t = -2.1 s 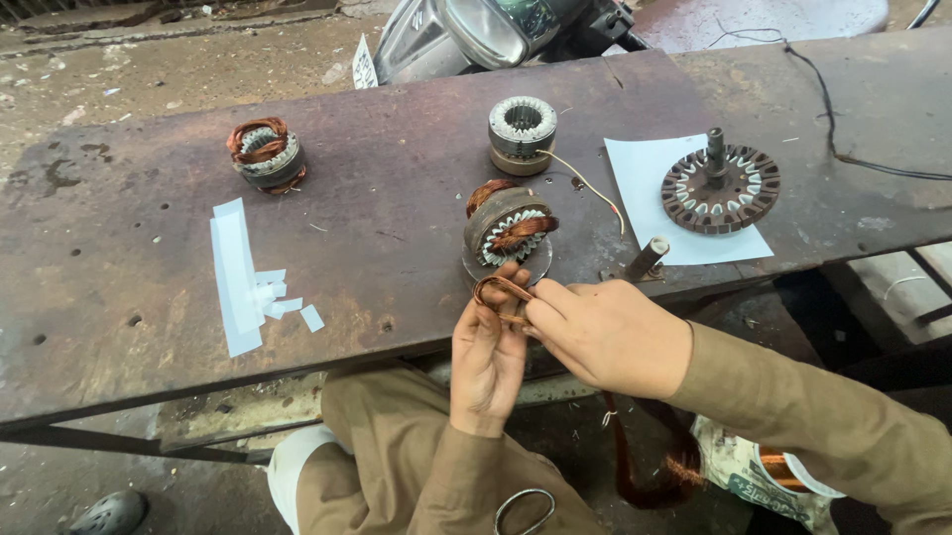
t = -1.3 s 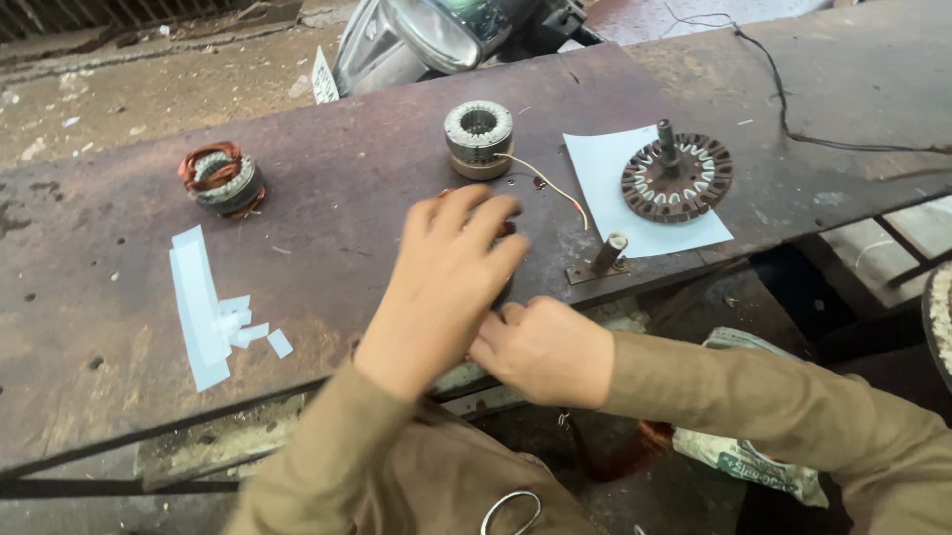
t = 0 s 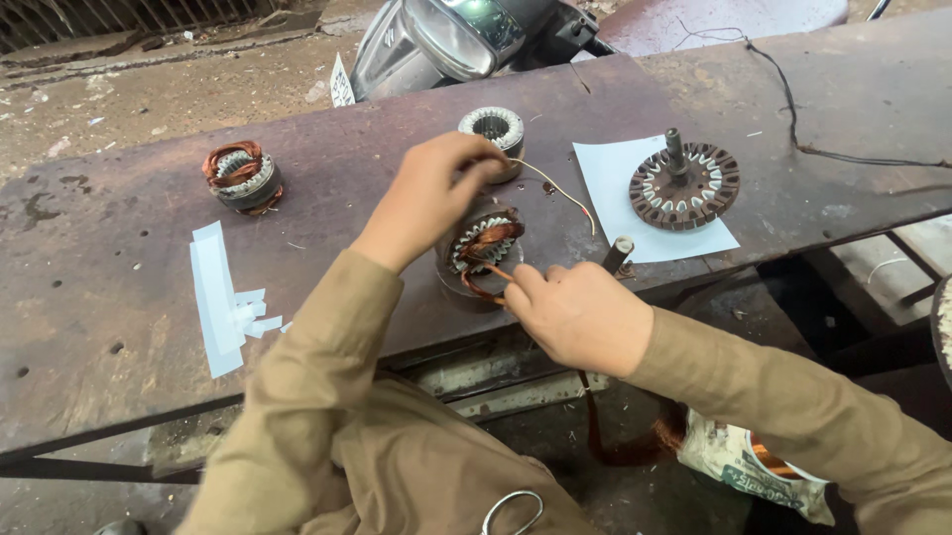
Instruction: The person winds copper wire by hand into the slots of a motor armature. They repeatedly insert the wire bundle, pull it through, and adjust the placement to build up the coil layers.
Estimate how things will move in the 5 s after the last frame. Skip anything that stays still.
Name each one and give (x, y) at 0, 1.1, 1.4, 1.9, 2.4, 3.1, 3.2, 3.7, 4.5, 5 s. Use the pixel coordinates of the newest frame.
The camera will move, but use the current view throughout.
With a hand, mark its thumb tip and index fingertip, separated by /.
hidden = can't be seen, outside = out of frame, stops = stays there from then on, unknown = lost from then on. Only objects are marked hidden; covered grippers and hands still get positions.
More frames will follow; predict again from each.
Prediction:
grey stator core with copper winding: (482, 238) (504, 251) (506, 245) (506, 242) (508, 241) (507, 241) (506, 240) (510, 240) stops
long loop of copper wire: (498, 282) (527, 331) (512, 310) (520, 326) (513, 322) (508, 336) (503, 325) (502, 322) (509, 337) (501, 332)
left hand: (490, 174)/(493, 163) (485, 242)/(505, 215) (481, 242)/(501, 214) (473, 243)/(498, 216) (474, 236)/(493, 213) (472, 232)/(482, 214) (471, 235)/(484, 216) (479, 230)/(491, 214) (476, 228)/(488, 209) (489, 227)/(489, 216)
right hand: (535, 318)/(529, 301) (503, 286)/(511, 265) (529, 258)/(544, 243) (524, 266)/(524, 256) (523, 266)/(521, 253) (524, 265)/(518, 252) (523, 267)/(517, 258) (516, 266)/(518, 256) stops

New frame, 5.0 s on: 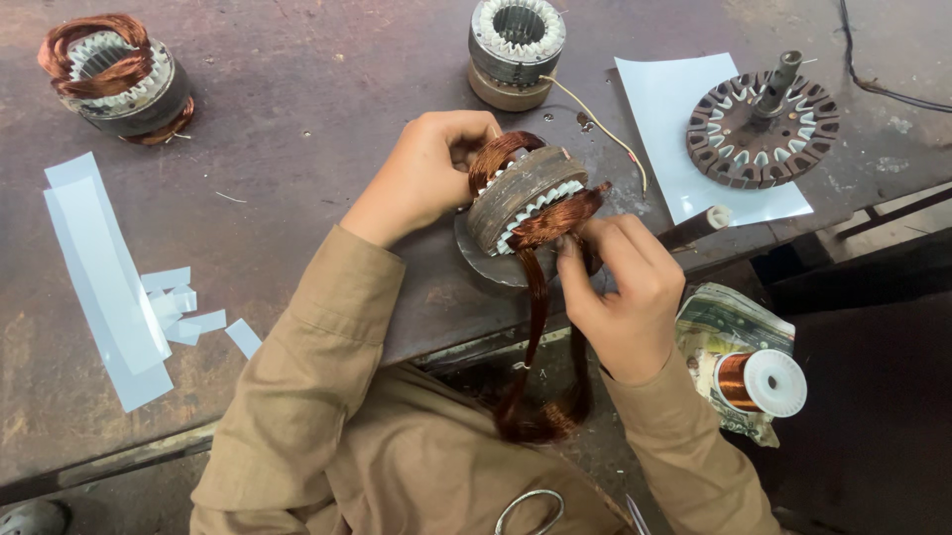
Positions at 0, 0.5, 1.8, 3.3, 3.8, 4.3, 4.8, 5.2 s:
grey stator core with copper winding: (528, 198) (534, 196) (526, 171) (515, 195) (517, 196) stops
long loop of copper wire: (547, 342) (547, 345) (551, 280) (534, 345) (527, 349) stops
small pale blue insulation paper piece: (244, 337) (244, 337) (244, 337) hidden (557, 305) (560, 246) (558, 247) hidden
left hand: (507, 179)/(508, 163) (521, 181)/(524, 163) (501, 171)/(524, 134) (501, 202)/(521, 161) stops
right hand: (570, 241)/(580, 231) (572, 245)/(582, 234) (260, 384)/(236, 365) (607, 496)/(621, 473) (577, 326)/(593, 322) (563, 268)/(580, 268) (566, 268)/(579, 269) (563, 255)/(580, 259)

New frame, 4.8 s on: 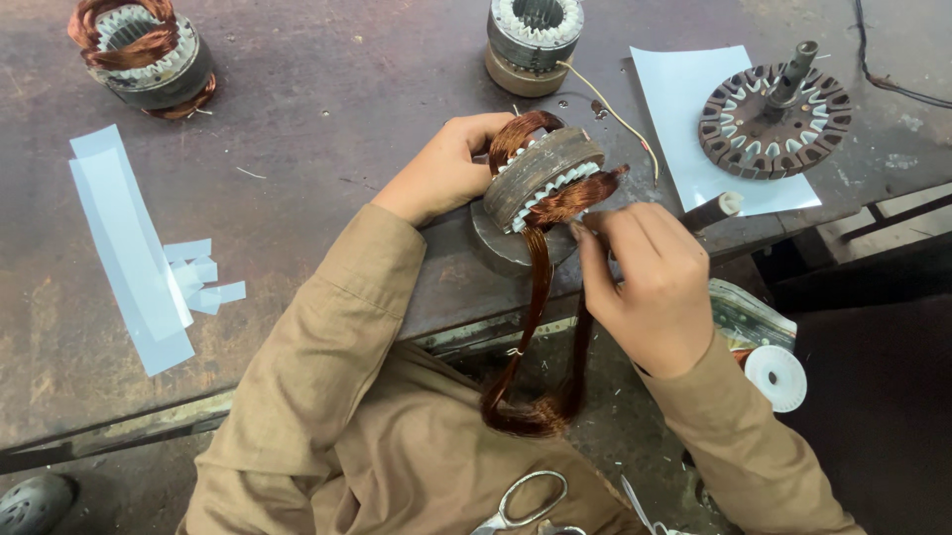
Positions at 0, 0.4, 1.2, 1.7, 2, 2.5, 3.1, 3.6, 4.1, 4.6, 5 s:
grey stator core with copper winding: (543, 177) (542, 176) (539, 176) (537, 179) (527, 184) (520, 188) (522, 185) (518, 187) (504, 178) (502, 180) (503, 188)
long loop of copper wire: (544, 330) (544, 330) (548, 323) (548, 325) (565, 327) (582, 292) (583, 286) (612, 264) (637, 245) (631, 253) (637, 259)
left hand: (515, 183)/(545, 137) (520, 181)/(544, 134) (510, 178)/(539, 142) (506, 180)/(534, 143) (518, 170)/(530, 135) (462, 171)/(501, 154) (457, 165)/(505, 137) (489, 189)/(520, 147) (488, 187)/(506, 150) (467, 181)/(491, 147) (472, 193)/(503, 166)
right hand: (589, 237)/(602, 237) (585, 226)/(603, 228) (590, 214)/(612, 211) (573, 210)/(607, 109) (586, 195)/(572, 95) (584, 327)/(613, 299) (550, 340)/(562, 302) (603, 289)/(593, 271) (555, 228)/(560, 217) (547, 247)/(555, 225) (548, 244)/(555, 224)

